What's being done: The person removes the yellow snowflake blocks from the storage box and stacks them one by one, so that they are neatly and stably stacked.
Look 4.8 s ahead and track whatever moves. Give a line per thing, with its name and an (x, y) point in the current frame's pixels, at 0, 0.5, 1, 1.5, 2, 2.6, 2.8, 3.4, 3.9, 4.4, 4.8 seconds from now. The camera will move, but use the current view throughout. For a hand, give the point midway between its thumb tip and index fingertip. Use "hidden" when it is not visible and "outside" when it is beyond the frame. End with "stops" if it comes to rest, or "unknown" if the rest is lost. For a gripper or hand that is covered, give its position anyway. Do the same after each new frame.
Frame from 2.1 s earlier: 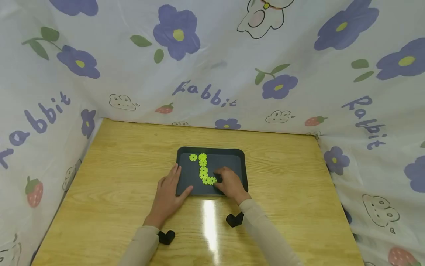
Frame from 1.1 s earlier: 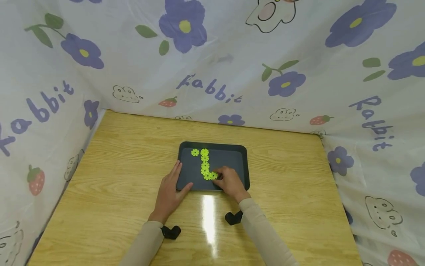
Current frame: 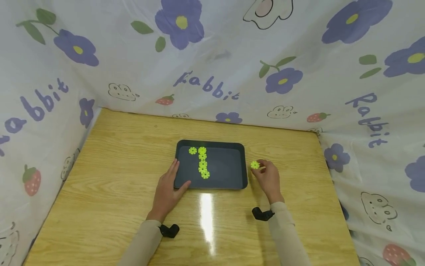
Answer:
yellow snowflake block: (255, 165) (256, 173) (256, 173) (256, 174) (256, 174) (256, 174) (256, 174) (256, 174) (256, 174) (256, 174) hidden
yellow snowflake block: (203, 164) (203, 164) (203, 164) (203, 164) (203, 165) (204, 166) (203, 165) (204, 164) (229, 161) (263, 170) (257, 172)
right hand: (246, 164) (248, 172) (244, 162) (202, 168) (197, 162) (197, 164) (196, 164) (197, 163) (222, 161) (254, 168) (249, 171)

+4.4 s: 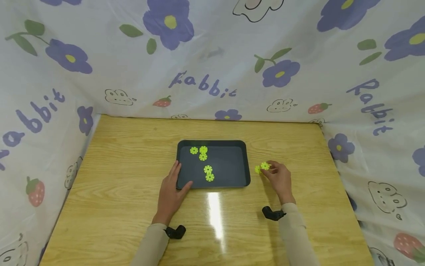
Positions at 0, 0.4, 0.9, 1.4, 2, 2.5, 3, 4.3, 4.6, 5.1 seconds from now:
yellow snowflake block: (208, 170) (208, 170) (208, 170) (208, 170) (208, 170) (208, 169) (207, 170) (247, 154) (266, 163) (260, 168)
right hand: (256, 165) (251, 168) (251, 169) (250, 169) (245, 155) (202, 167) (200, 170) (238, 154) (256, 161) (251, 167)

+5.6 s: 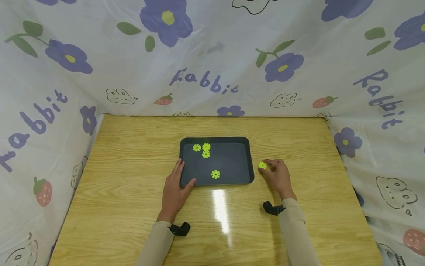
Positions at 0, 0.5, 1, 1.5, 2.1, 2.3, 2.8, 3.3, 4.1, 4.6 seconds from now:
yellow snowflake block: (216, 174) (216, 174) (215, 174) (215, 174) (215, 173) (216, 173) (217, 172) (218, 171) (219, 170) (260, 153)
right hand: (254, 165) (251, 153) (210, 172) (208, 174) (207, 174) (208, 174) (209, 172) (210, 172) (212, 170) (251, 153)

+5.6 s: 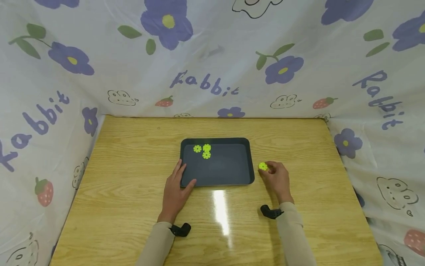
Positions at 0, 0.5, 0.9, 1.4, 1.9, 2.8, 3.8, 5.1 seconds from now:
yellow snowflake block: (207, 148) (207, 148) (207, 148) (205, 149) (208, 154) (260, 154) (263, 166) (262, 168)
right hand: (255, 166) (256, 155) (223, 147) (198, 150) (202, 154) (251, 154) (255, 166) (207, 158)

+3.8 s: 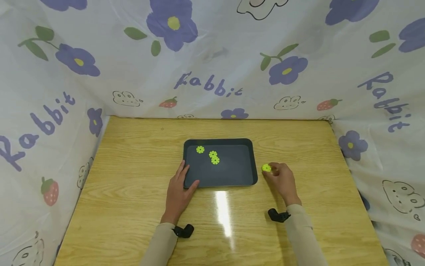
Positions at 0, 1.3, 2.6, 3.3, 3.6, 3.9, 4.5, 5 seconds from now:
yellow snowflake block: (215, 160) (214, 161) (223, 166) (254, 156) (272, 164) (267, 167) stops
right hand: (258, 168) (210, 158) (215, 165) (245, 155) (262, 162) (259, 166) stops

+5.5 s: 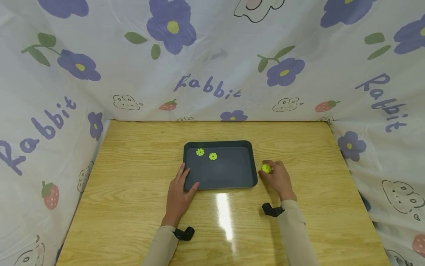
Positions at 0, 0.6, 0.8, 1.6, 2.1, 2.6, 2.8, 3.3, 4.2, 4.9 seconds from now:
yellow snowflake block: (213, 156) (213, 156) (213, 156) (213, 156) (213, 158) (218, 164) (219, 165) (234, 161) (267, 170) (267, 170)
right hand: (255, 167) (254, 169) (254, 169) (213, 154) (205, 158) (210, 164) (212, 166) (226, 162) (259, 169) (258, 169)

